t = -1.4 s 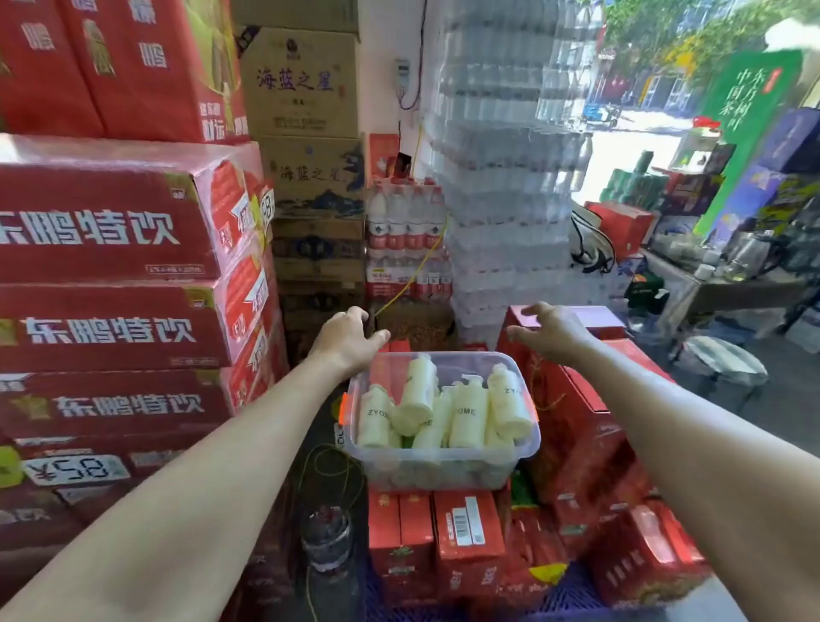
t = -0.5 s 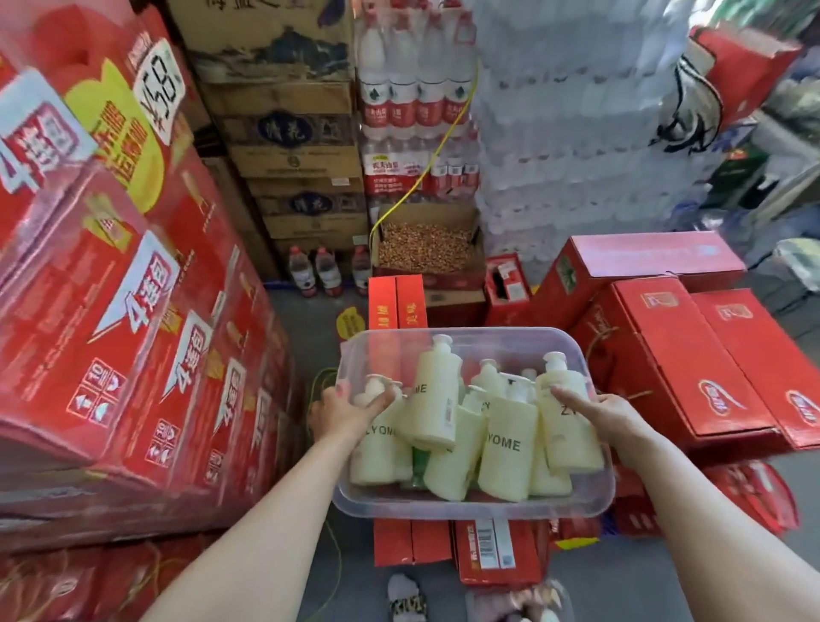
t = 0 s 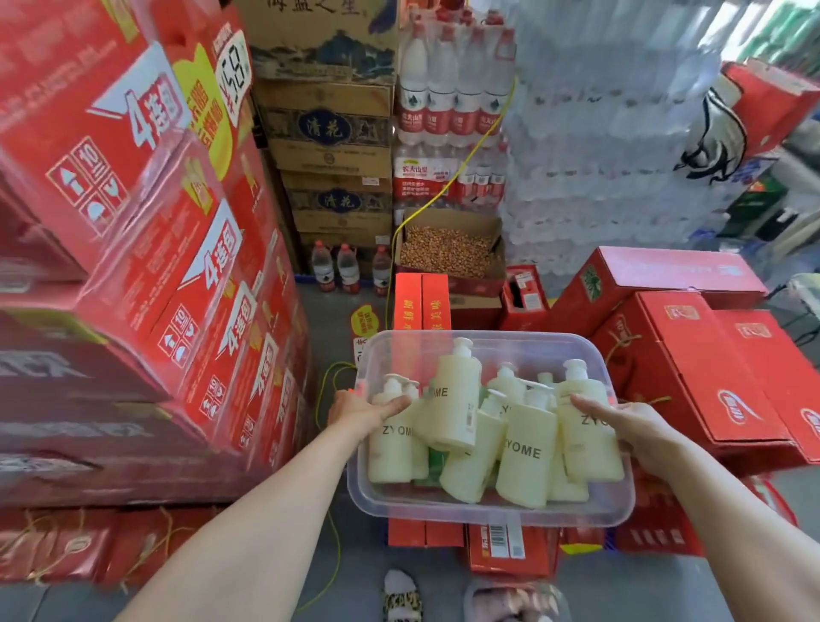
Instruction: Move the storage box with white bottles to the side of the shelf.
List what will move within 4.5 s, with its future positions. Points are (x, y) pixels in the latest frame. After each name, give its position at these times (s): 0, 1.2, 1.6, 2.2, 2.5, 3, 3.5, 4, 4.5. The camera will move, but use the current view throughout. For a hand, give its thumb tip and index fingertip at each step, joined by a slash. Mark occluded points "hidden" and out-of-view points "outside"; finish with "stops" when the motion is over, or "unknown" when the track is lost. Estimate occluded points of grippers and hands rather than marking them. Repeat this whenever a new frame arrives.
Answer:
clear storage box of white bottles: (489, 427) outside outside outside outside outside outside outside outside
left hand: (412, 396)/(353, 399) outside outside outside outside outside outside outside outside
right hand: (572, 405)/(577, 419) outside outside outside outside outside outside outside outside

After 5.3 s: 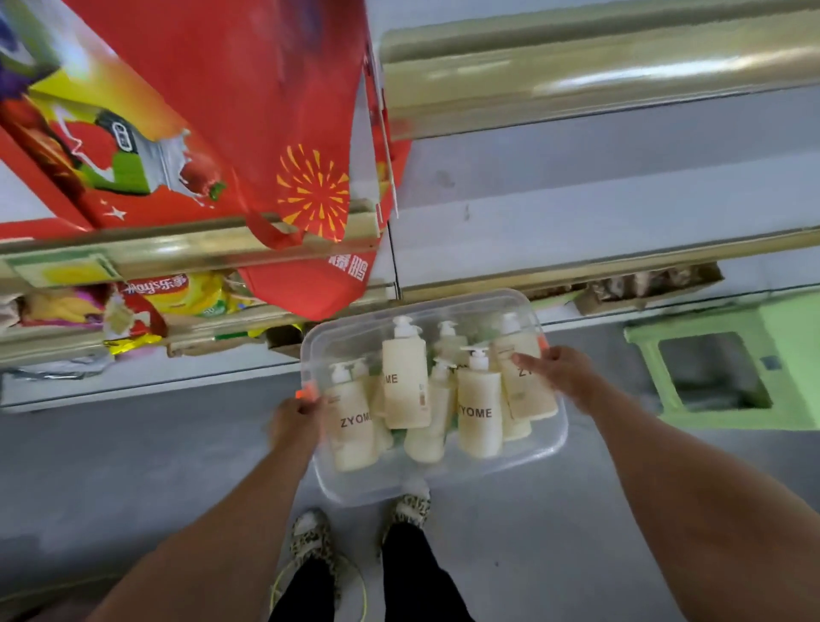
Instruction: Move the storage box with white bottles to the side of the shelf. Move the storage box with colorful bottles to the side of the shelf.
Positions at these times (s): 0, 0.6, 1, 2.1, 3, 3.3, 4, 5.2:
clear storage box of white bottles: (433, 395) (425, 399) (422, 402) (208, 577) hidden hidden hidden hidden
left hand: (323, 394)/(320, 417) (315, 406)/(312, 423) (317, 407)/(313, 417) outside unknown
right hand: (514, 364)/(526, 371) (500, 372)/(510, 376) (499, 371)/(509, 375) outside unknown

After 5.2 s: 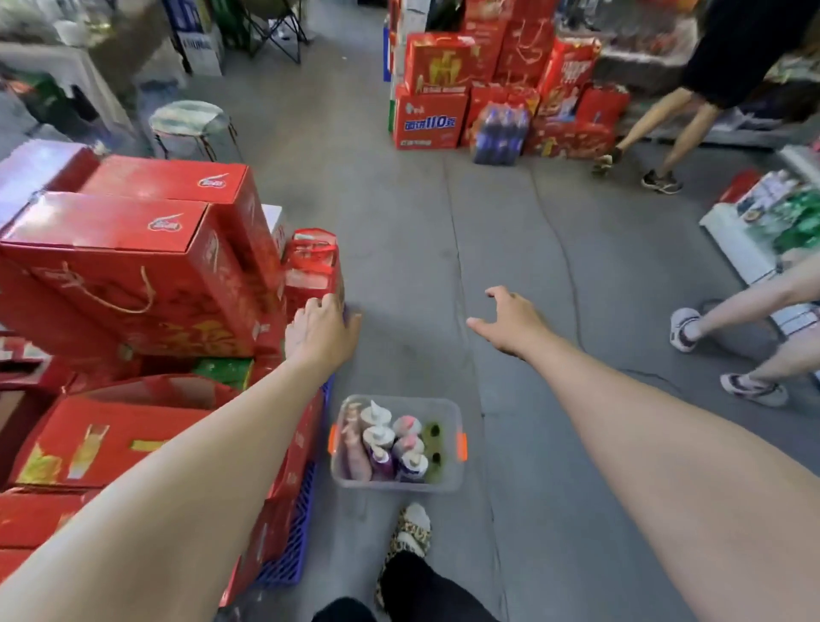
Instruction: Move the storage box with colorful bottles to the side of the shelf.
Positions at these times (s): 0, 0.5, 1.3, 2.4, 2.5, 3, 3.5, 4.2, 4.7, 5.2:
clear storage box of colorful bottles: (397, 444) (397, 444) (396, 448) (409, 452) (413, 450) (452, 434) (511, 564) outside hidden hidden
left hand: (356, 313)/(333, 307) (348, 368)/(339, 383) (342, 424)/(331, 430) (353, 409)/(343, 420) (356, 403)/(347, 415) (436, 343)/(404, 360) (552, 452)/(514, 442) outside unknown
right hand: (468, 318)/(491, 292) (446, 360)/(463, 358) (446, 438)/(459, 438) (475, 443)/(478, 453) (484, 441)/(487, 452) (547, 481)/(549, 493) outside outside unknown

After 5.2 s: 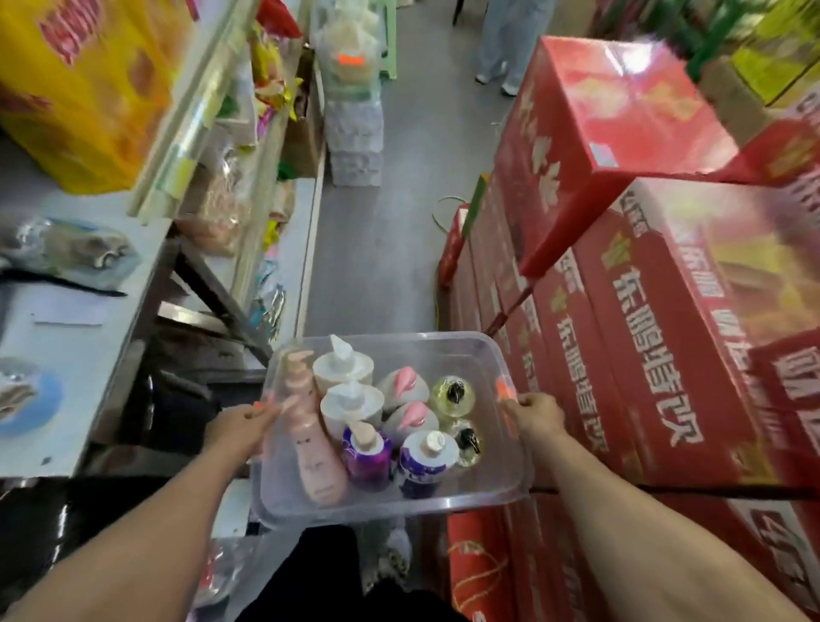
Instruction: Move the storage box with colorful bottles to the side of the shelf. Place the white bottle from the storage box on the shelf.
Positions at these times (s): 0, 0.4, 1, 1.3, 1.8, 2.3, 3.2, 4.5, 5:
clear storage box of colorful bottles: (392, 427) (390, 327) (379, 187) (395, 143) (442, 71) (466, 18) outside outside outside
left hand: (283, 398)/(270, 433) (302, 271)/(299, 290) (313, 124)/(310, 138) (329, 82)/(321, 99) (391, 22)/(380, 27) outside outside outside outside
right hand: (500, 399)/(517, 418) (481, 297)/(494, 316) (452, 164)/(459, 173) (454, 114)/(464, 116) (493, 32)/(499, 43) outside outside outside outside

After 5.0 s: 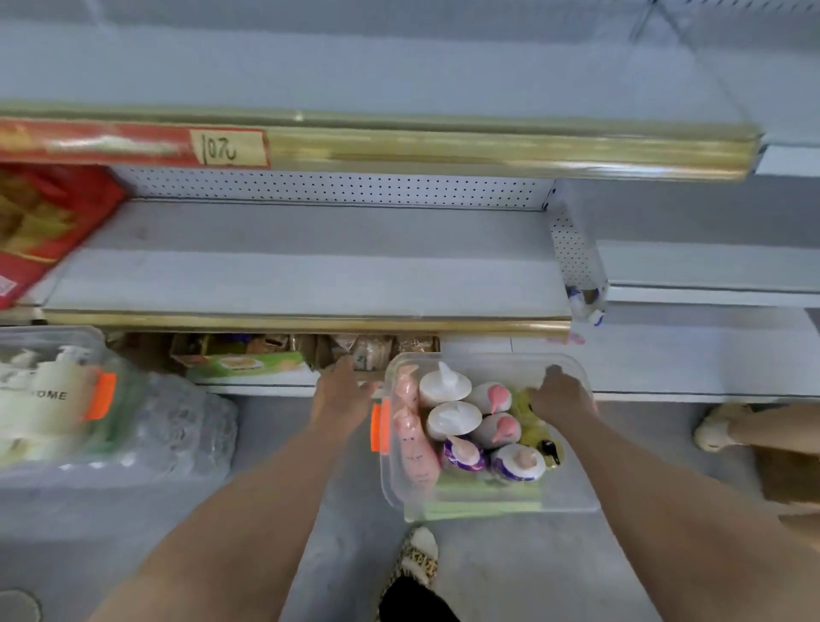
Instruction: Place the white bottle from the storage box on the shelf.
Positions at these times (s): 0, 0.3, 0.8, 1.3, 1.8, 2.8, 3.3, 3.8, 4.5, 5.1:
white ZYOME pump bottle: (58, 395) (58, 395) (58, 395) (58, 395) (58, 395) (40, 421) (27, 423) (46, 388) outside outside
white ZYOME pump bottle: (6, 423) (6, 423) (6, 423) (6, 423) (6, 423) (8, 424) (4, 425) (19, 427) outside outside
left hand: (373, 382)/(352, 361) (218, 312)/(191, 260) outside outside outside outside outside outside/(8, 425) outside outside
right hand: (533, 392)/(548, 384) (355, 298)/(377, 266) outside outside outside (15, 403)/(63, 383) outside/(39, 395) (13, 361)/(50, 368) outside outside

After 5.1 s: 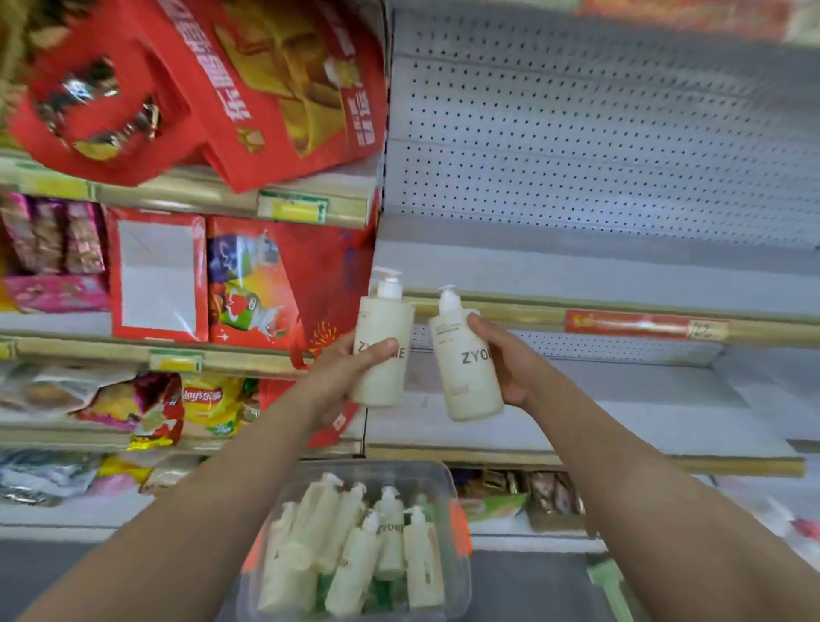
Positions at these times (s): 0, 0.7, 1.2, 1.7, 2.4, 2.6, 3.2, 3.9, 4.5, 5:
white ZYOME pump bottle: (465, 362) (476, 219) (436, 205) (436, 188) (476, 213) (469, 210) (459, 208) (462, 208) (462, 208) hidden
white ZYOME pump bottle: (382, 349) (419, 244) (421, 238) (439, 229) (432, 200) (430, 202) (423, 202) (422, 204) (422, 204) hidden
left hand: (398, 348)/(392, 336) (441, 233)/(424, 244) (434, 224)/(429, 233) (454, 214)/(447, 226) (446, 181)/(408, 179) (451, 185)/(412, 164) (442, 191)/(407, 165) (431, 161)/(399, 134) (365, 345)/(340, 330) (366, 516)/(343, 512)
right hand: (468, 324)/(449, 335) (477, 190)/(478, 196) (427, 194)/(438, 184) (448, 174)/(448, 187) (475, 192)/(478, 189) (467, 197)/(471, 186) (459, 203)/(461, 185) (481, 170)/(494, 153) (435, 358)/(454, 339) (402, 510)/(422, 508)

